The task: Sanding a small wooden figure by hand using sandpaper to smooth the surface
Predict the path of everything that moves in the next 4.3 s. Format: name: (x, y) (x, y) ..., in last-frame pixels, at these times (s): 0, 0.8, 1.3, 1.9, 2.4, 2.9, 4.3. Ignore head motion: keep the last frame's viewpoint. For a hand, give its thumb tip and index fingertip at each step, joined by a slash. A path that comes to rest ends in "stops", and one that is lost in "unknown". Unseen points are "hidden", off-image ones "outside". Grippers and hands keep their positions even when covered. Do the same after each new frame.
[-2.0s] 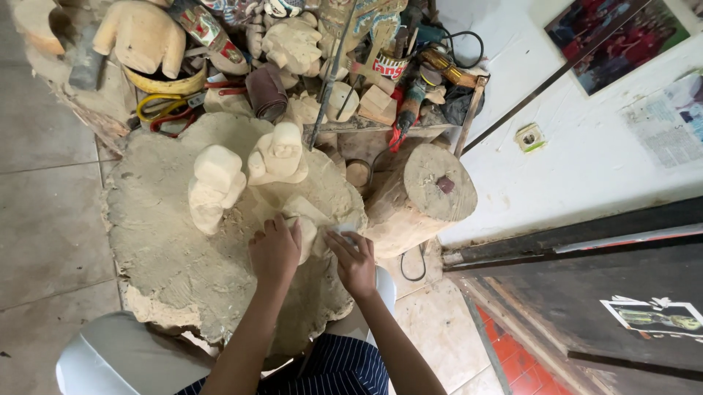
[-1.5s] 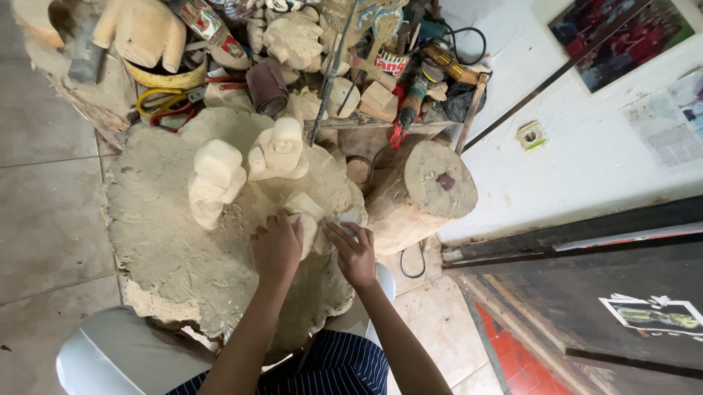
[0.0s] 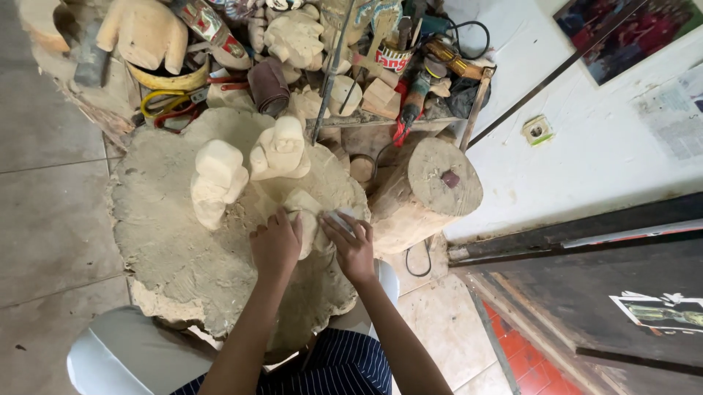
small pale wooden figure: (303, 215) (306, 215) (306, 215) (307, 214) (308, 215) (309, 219) (314, 245)
folded piece of sandpaper: (342, 218) (344, 217) (344, 219) (342, 224) (340, 229) (346, 241) (360, 252)
left hand: (299, 216)/(278, 209) (302, 215)/(280, 208) (301, 214)/(280, 208) (299, 214)/(280, 208) (299, 213)/(280, 208) (308, 225)/(277, 211) (302, 261)/(301, 239)
right hand: (337, 233)/(322, 221) (341, 233)/(322, 221) (341, 234)/(321, 221) (345, 237)/(326, 229) (344, 245)/(327, 236) (346, 254)/(335, 241) (366, 248)/(363, 255)

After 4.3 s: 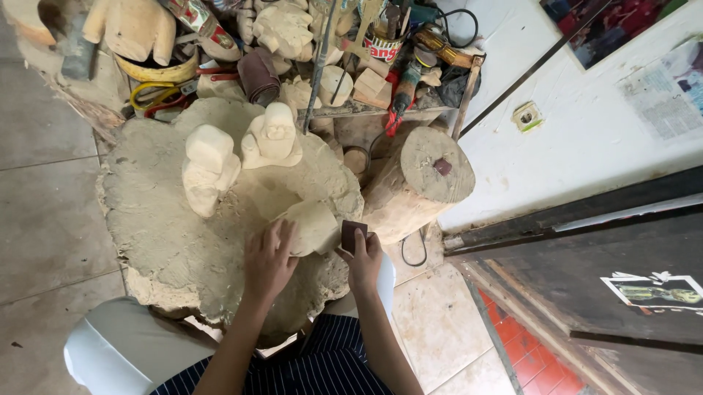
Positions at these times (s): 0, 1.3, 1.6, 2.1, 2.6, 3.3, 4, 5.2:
small pale wooden figure: (306, 228) (309, 219) (310, 221) (287, 227) (293, 225) (299, 220) (301, 214) (289, 227)
folded piece of sandpaper: (353, 235) hidden hidden hidden hidden (299, 248) hidden hidden
left hand: (296, 245)/(294, 222) (300, 253)/(265, 212) (304, 252)/(263, 213) (302, 253)/(260, 211) (297, 254)/(259, 208) (292, 255)/(262, 210) (296, 253)/(263, 210) (304, 249)/(256, 207)
right hand: (359, 231)/(356, 238) (275, 220)/(275, 206) (267, 223)/(270, 213) (287, 211)/(283, 200) (301, 228)/(297, 212) (302, 249)/(298, 226) (291, 238)/(280, 216) (289, 212)/(283, 202)

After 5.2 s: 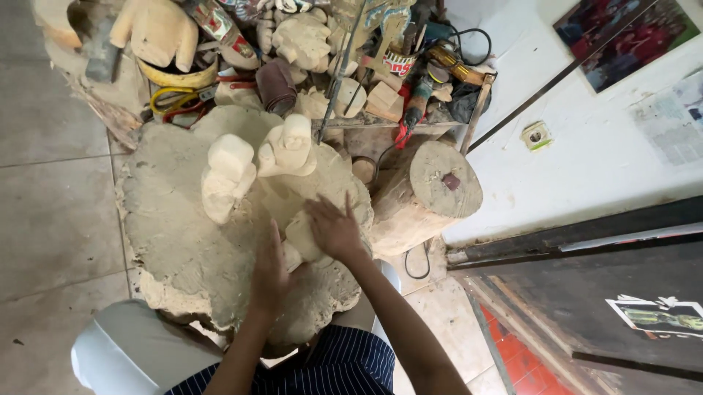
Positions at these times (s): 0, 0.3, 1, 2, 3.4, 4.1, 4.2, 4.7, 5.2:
small pale wooden figure: (303, 237) (305, 235) (317, 233) (321, 234) (330, 235) (324, 237) (323, 238) (327, 230) (321, 227)
left hand: (316, 260)/(272, 216) (315, 261)/(271, 217) (308, 267)/(292, 225) (323, 217)/(307, 174) (331, 227)/(331, 198) (338, 208)/(322, 198) (333, 204)/(319, 199) (326, 204)/(316, 198) (320, 236)/(309, 209)
right hand: (302, 222)/(297, 212) (308, 217)/(302, 206) (358, 210)/(343, 200) (364, 217)/(348, 202) (363, 218)/(348, 203) (363, 217)/(351, 202) (364, 218)/(351, 202) (355, 220)/(347, 203) (354, 220)/(345, 202)

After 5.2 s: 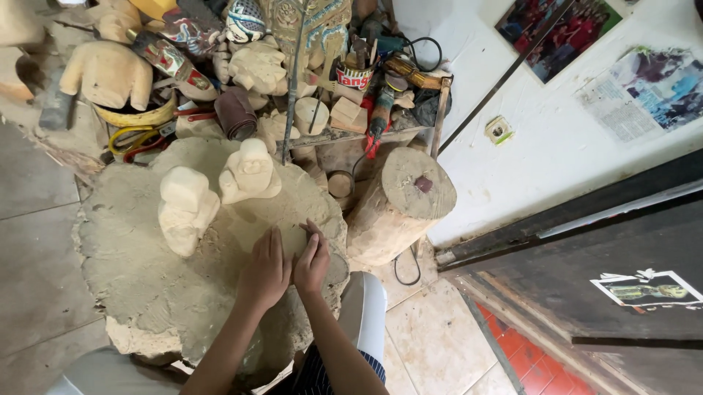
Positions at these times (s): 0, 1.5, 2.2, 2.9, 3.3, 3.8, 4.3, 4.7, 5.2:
small pale wooden figure: (289, 248) (296, 248) (285, 256) (280, 257) (279, 257) (278, 254) (276, 256) (284, 244) (279, 245)
folded piece of sandpaper: (306, 230) (309, 233) (310, 237) (304, 234) (282, 251) (279, 250) (280, 246) hidden hidden
left hand: (289, 257)/(276, 232) (301, 252)/(302, 224) (286, 227)/(281, 222) (253, 269)/(258, 266) (255, 272)/(258, 275) (255, 271)/(264, 282) (253, 273)/(262, 285) (252, 270)/(263, 291) (253, 268)/(263, 282)
right hand: (320, 236)/(311, 220) (322, 233)/(311, 221) (311, 234)/(308, 224) (301, 240)/(301, 228) (276, 263)/(270, 253) (275, 261)/(266, 252) (274, 256)/(264, 255) (274, 253)/(258, 247) (269, 252)/(264, 246)

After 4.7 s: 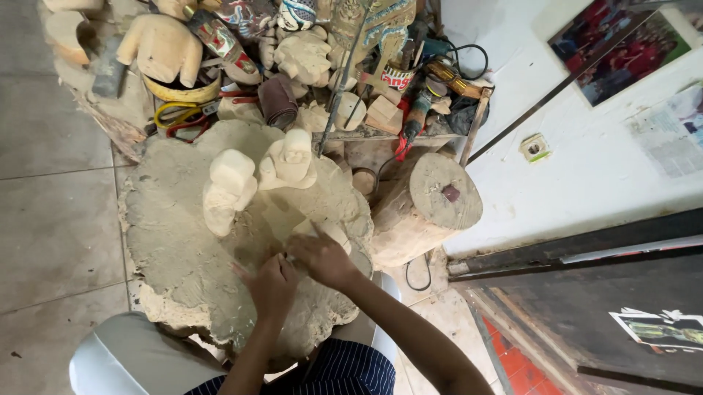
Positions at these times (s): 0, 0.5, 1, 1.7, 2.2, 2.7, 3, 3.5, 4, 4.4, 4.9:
small pale wooden figure: (313, 237) (308, 238) (303, 255) (304, 252) (307, 241) (305, 243) (307, 247) (303, 248) (305, 248) (301, 250) (300, 253)
folded piece of sandpaper: hidden hidden hidden hidden (301, 259) (314, 258) (334, 250) (324, 247) (313, 221) (298, 222) (301, 226)
left hand: (280, 259)/(288, 282) (281, 257)/(288, 272) (280, 258)/(288, 273) (278, 260)/(285, 277) (279, 259)/(284, 266) (278, 255)/(280, 254) (278, 257)/(279, 257) (278, 258)/(279, 260) (279, 255)/(281, 258) (279, 257)/(280, 259) (282, 259)/(280, 251)
right hand: (301, 245)/(287, 237) (297, 243)/(292, 236) (295, 241)/(291, 234) (299, 239)/(298, 234) (304, 260)/(298, 253) (315, 269)/(307, 253) (329, 262)/(322, 246) (320, 261)/(311, 243) (306, 229)/(303, 222) (293, 226)/(295, 219) (294, 225)/(296, 219)

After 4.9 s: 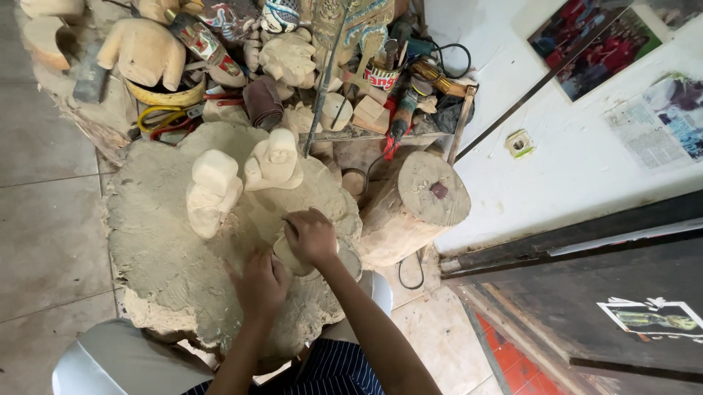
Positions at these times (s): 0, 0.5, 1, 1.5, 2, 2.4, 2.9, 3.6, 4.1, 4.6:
small pale wooden figure: (291, 251) (295, 245) (306, 253) (313, 261) (313, 261) (306, 254) (305, 250) (302, 249) (298, 241) (304, 244)
folded piece of sandpaper: (291, 225) (294, 214) (300, 204) (325, 196) (334, 199) (333, 199) (331, 198) (319, 198) (314, 198) (346, 202)
left hand: (272, 257)/(271, 250) (293, 251)/(280, 231) (303, 247)/(300, 224) (319, 242)/(321, 215) (318, 232)/(319, 203) (317, 212)/(313, 203) (316, 203)/(313, 205) (295, 210)/(293, 209) (286, 243)/(278, 226) (309, 280)/(282, 237)
right hand: (284, 224)/(285, 218) (289, 215)/(290, 210) (300, 206)/(296, 196) (330, 197)/(320, 185) (341, 194)/(330, 188) (339, 197)/(329, 191) (336, 198)/(332, 188) (315, 198)/(316, 187) (309, 197)/(313, 185) (348, 200)/(346, 192)

